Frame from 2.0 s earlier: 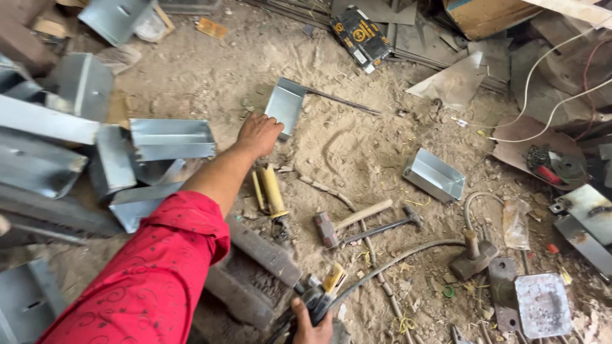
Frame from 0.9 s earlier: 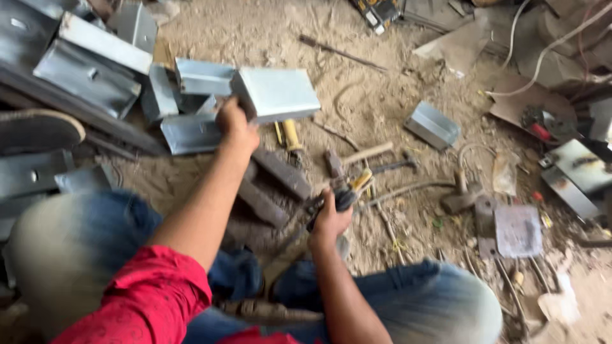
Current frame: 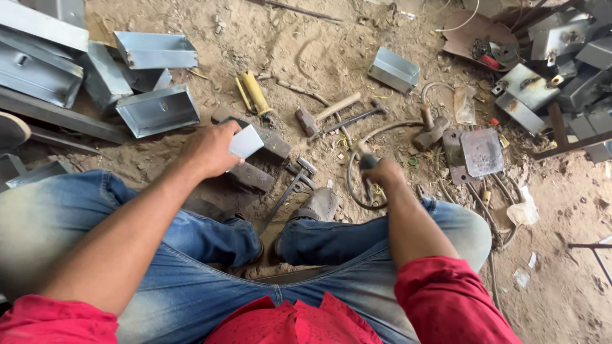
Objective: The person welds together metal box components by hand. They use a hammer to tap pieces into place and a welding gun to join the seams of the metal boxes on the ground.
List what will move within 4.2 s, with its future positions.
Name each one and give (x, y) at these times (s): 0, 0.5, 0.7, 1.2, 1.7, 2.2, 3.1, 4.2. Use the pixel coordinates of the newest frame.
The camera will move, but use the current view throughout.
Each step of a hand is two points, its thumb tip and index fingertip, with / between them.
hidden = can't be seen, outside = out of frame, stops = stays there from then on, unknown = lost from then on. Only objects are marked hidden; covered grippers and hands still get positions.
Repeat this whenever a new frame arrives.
open galvanized metal box: (239, 143) (234, 143) (233, 145) (257, 147) (262, 126) (263, 104) (241, 94) (238, 133)
welding electrode holder with yellow jaws: (368, 162) (353, 180) (359, 180) (361, 188) stops
steel hammer with tubular head: (292, 187) (292, 187) (292, 187) (292, 187) (292, 187) (292, 187) (297, 192) (319, 145)
left hand: (242, 161)/(236, 134) (263, 157)/(259, 138) (264, 154)/(262, 141) (264, 146)/(262, 136) (280, 161)/(284, 144) (241, 92)/(196, 66) (208, 68)/(225, 72) (224, 118)/(214, 116)
right hand: (361, 175)/(378, 170) (371, 183)/(368, 163) (363, 188)/(365, 188) (273, 163)/(281, 147) (286, 149)/(286, 145) (299, 135)/(294, 124) (287, 196)/(300, 196) (321, 150)/(313, 154)

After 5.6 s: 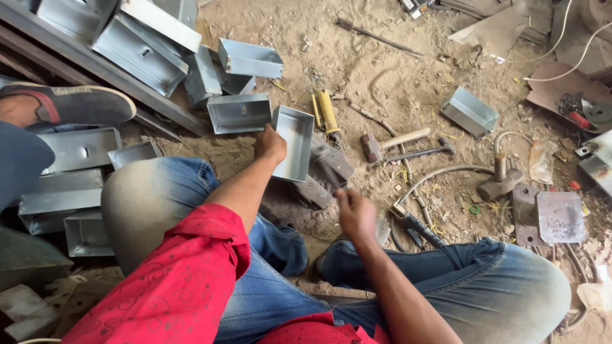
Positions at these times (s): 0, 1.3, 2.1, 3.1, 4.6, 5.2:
open galvanized metal box: (292, 143) (348, 167) (316, 161) (323, 161) stops
steel hammer with tubular head: (334, 183) (411, 170) (349, 185) (332, 178) (327, 144) (339, 143)
left hand: (279, 132)/(272, 129) (322, 154)/(323, 130) (303, 160)/(298, 145) (305, 158)/(304, 146) stops
right hand: (340, 192)/(339, 201) (358, 180)/(388, 180) (351, 191)/(346, 185) (336, 190)/(340, 176) (333, 173)/(327, 145) (343, 171)/(341, 143)

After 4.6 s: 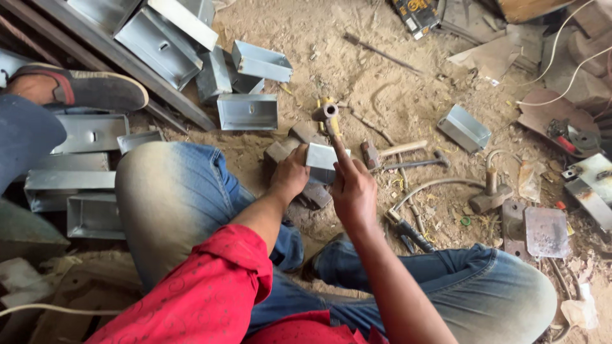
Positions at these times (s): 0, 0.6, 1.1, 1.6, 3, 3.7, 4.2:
open galvanized metal box: (323, 162) (325, 160) (324, 163) (323, 158) (311, 156) (315, 152) (326, 151)
steel hammer with tubular head: (336, 140) (347, 140) (378, 166) (356, 176) (366, 163) (357, 172) (364, 174)
left hand: (308, 162)/(307, 149) (308, 159)/(307, 145) (306, 160)/(305, 146) (303, 155)/(303, 142) (295, 151)/(299, 135) (298, 148)/(300, 136) (318, 141)/(320, 130)
right hand: (338, 169)/(335, 141) (348, 168)/(348, 141) (368, 193)/(379, 168) (353, 197)/(359, 168) (357, 192)/(365, 162) (351, 198)/(357, 170) (361, 188)/(368, 178)

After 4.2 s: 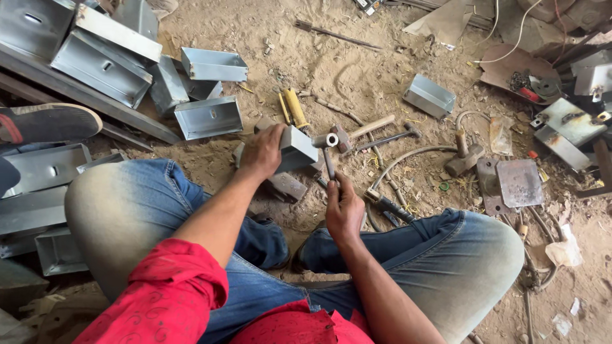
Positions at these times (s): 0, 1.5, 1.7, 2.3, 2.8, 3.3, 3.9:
open galvanized metal box: (295, 150) (255, 168) (258, 170) (262, 146) (265, 139) (266, 148) (267, 145)
welding electrode holder with yellow jaws: (388, 206) (388, 206) (388, 206) (385, 210) (384, 212) (403, 184) (384, 168)
steel hammer with tubular head: (330, 167) (318, 213) (320, 219) (311, 223) stops
left hand: (284, 141)/(284, 129) (269, 176)/(283, 147) (274, 191)/(279, 157) (273, 138)/(274, 132) (266, 158)/(271, 116) (266, 150)/(265, 125) (272, 153)/(267, 127)
right hand: (331, 182)/(337, 170) (314, 220)/(318, 205) (309, 229)/(316, 215) (334, 190)/(339, 181) (387, 226)/(392, 216) (402, 198)/(410, 189) (388, 163)/(378, 154)

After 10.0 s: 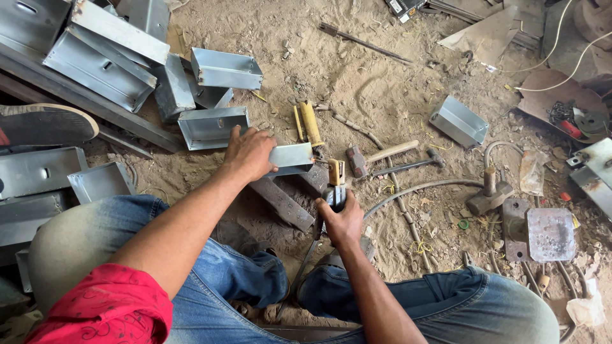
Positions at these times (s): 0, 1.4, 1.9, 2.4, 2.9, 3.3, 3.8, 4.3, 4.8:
left hand: (275, 175)/(272, 148) (277, 180)/(274, 149) (273, 178)/(263, 152) stops

